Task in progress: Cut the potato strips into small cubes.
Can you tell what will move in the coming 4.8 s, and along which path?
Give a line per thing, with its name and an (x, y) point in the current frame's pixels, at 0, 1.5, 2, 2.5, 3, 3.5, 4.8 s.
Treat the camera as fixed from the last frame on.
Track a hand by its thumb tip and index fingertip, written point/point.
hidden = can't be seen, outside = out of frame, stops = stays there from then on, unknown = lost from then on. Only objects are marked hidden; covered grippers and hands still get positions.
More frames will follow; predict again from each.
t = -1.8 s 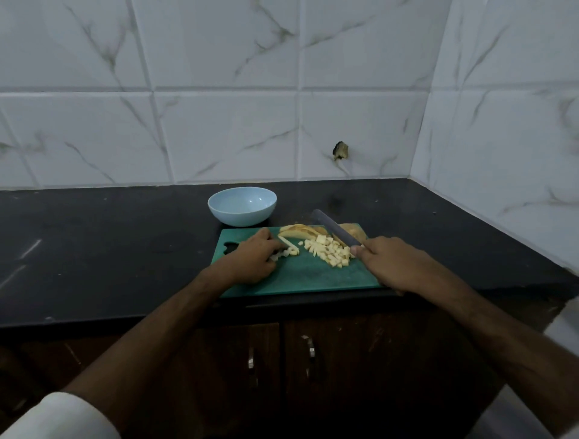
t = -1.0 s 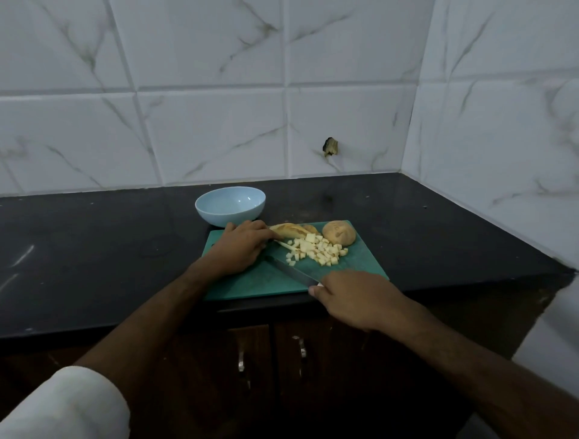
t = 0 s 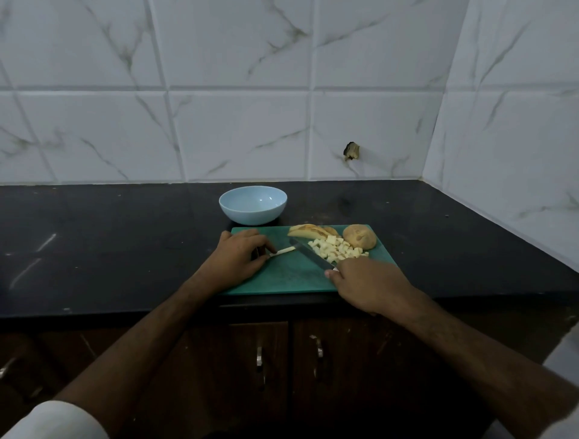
kitchen knife: (318, 259) (306, 263) (302, 264) (305, 262) (301, 267) (300, 265) (336, 214)
thin potato strip: (282, 252) (271, 256) (270, 255) (270, 256) (270, 257) (268, 258) (280, 251)
left hand: (265, 256)/(273, 251) (258, 258)/(275, 251) (259, 259)/(272, 254) (258, 259)/(270, 254) (263, 260)/(267, 251) (263, 262)/(260, 247) (270, 251)/(286, 241)
right hand: (322, 267)/(341, 285) (313, 271)/(332, 285) (309, 272)/(328, 286) (310, 270)/(330, 284) (307, 277)/(326, 290) (307, 272)/(327, 283) (347, 229)/(358, 252)

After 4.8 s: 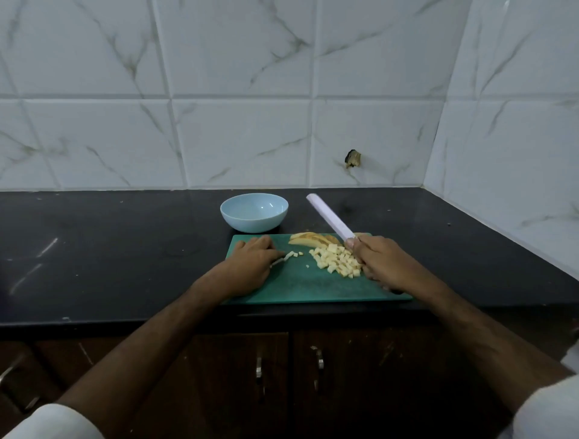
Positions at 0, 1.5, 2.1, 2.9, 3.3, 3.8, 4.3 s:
kitchen knife: (337, 224) (361, 209) (350, 214) (301, 259) (294, 255) (297, 254) (305, 268)
potato slice: (306, 242) (310, 239) (284, 264) stops
left hand: (271, 260)/(287, 249) (290, 236)/(292, 235) (274, 268)/(278, 260) (285, 271)/(277, 260) (284, 270)/(274, 262) stops
right hand: (348, 238)/(359, 262) (367, 226)/(367, 248) (354, 232)/(361, 254) (309, 265)/(330, 282) (300, 255)/(325, 270) (303, 256)/(328, 273) (313, 277)/(337, 294)

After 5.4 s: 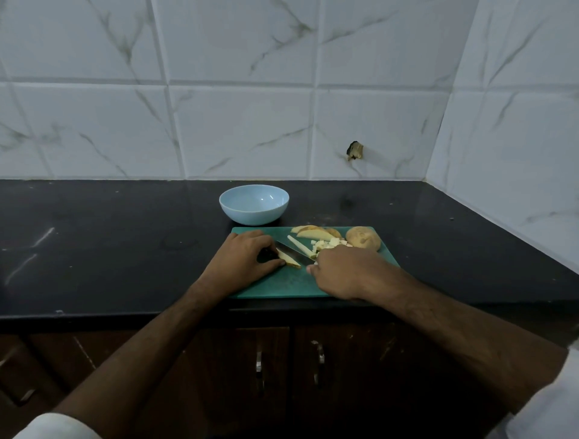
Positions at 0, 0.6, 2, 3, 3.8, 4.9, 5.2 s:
kitchen knife: (300, 258) (297, 262) (321, 273) (313, 276) (310, 276) (323, 258) (339, 226)
left hand: (284, 262)/(275, 257) (284, 262)/(274, 257) (278, 262)/(283, 257) (279, 267)/(278, 265) (279, 268)/(274, 265) (271, 260)/(282, 253) (288, 259)/(298, 250)
right hand: (306, 263)/(321, 269) (302, 273)/(316, 282) (327, 283)/(348, 296) (317, 287)/(336, 304) (315, 287)/(336, 304) (333, 266)/(355, 287) (351, 243)/(362, 267)

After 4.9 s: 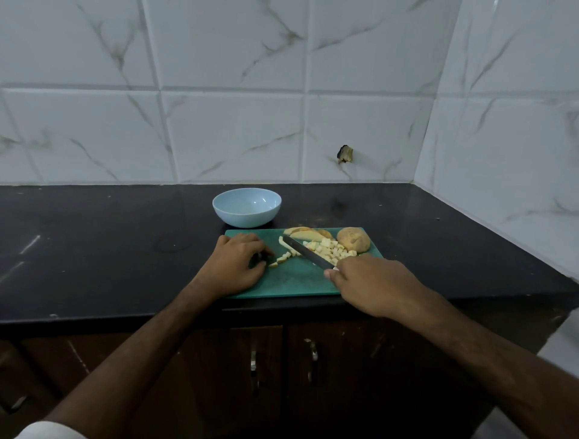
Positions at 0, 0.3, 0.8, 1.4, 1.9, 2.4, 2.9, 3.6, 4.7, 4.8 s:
kitchen knife: (315, 257) (329, 226) (347, 208) (345, 209) (343, 210) (309, 263) (319, 251) (307, 268) stops
potato strip: (287, 246) (287, 246) (294, 250) (301, 254) (294, 254) (268, 259) (275, 258) (269, 260) stops
left hand: (265, 260)/(275, 254) (281, 260)/(291, 251) (303, 262)/(308, 254) (289, 246)/(302, 241) (282, 255)/(284, 251) (259, 263)/(267, 254) (258, 266)/(271, 257) (253, 269)/(272, 260) (259, 269)/(273, 260) (259, 268)/(272, 260)
right hand: (324, 265)/(346, 284) (341, 243)/(353, 265) (353, 226)/(355, 250) (351, 228)/(354, 252) (350, 228)/(353, 252) (327, 276)/(348, 290) (330, 261)/(348, 277) (315, 275)/(331, 286) (312, 276)/(331, 290) (311, 281)/(329, 295)

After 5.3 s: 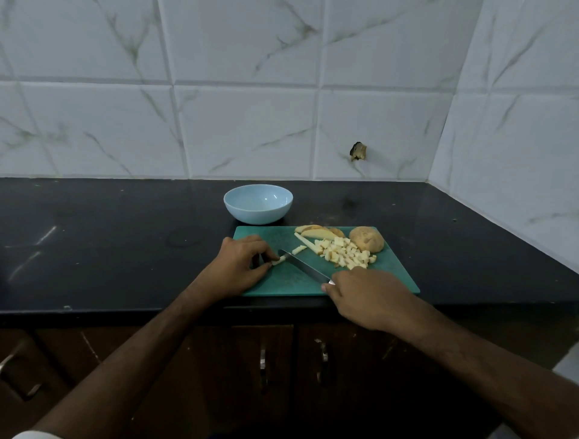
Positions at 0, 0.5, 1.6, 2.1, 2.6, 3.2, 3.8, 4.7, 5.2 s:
kitchen knife: (313, 272) (310, 268) (301, 278) (335, 241) (350, 206) (350, 207) (351, 207) (351, 207) (331, 224)
potato strip: (279, 261) (280, 260) (293, 254) (293, 254) (305, 253) (322, 259) hidden hidden hidden
potato strip: (307, 243) (307, 243) (307, 243) (307, 243) (307, 243) (310, 243) (314, 243) (295, 250) (290, 253)
left hand: (270, 266)/(276, 263) (271, 267)/(273, 265) (273, 266)/(269, 265) (274, 260)/(285, 247) (295, 259)/(313, 246) (317, 266)/(324, 253) (321, 257)/(329, 236) (290, 250)/(281, 247) (282, 259)/(287, 254)
right hand: (319, 281)/(338, 296) (319, 277)/(337, 292) (306, 287)/(325, 301) (353, 254)/(370, 274) (358, 227)/(363, 249) (358, 227)/(364, 250) (358, 226)/(367, 252) (357, 227)/(363, 249) (340, 241)/(353, 261)

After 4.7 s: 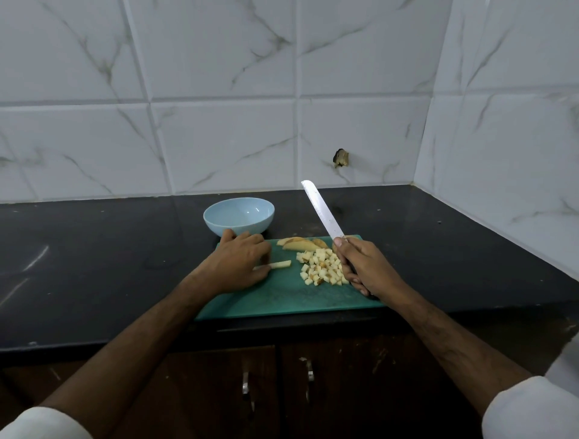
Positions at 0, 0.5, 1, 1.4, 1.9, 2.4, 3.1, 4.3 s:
kitchen knife: (327, 218) (309, 237) (308, 274) (306, 266) (296, 282) (294, 282) (284, 284) (279, 293)
potato strip: (276, 265) (270, 269) (262, 273) (261, 274) (260, 276) (258, 276) (252, 279) (249, 281)
left hand: (269, 265)/(261, 263) (261, 276)/(266, 270) (247, 281)/(268, 269) (246, 281)/(268, 269) (246, 282)/(266, 270) (250, 280)/(242, 278) (242, 279)/(236, 279) (241, 285)/(242, 284)
right hand: (335, 238)/(342, 262) (318, 254)/(333, 274) (317, 284)/(336, 297) (313, 278)/(333, 292) (304, 291)/(324, 300) (301, 291)/(321, 303) (294, 292)/(315, 307) (284, 302)/(305, 314)

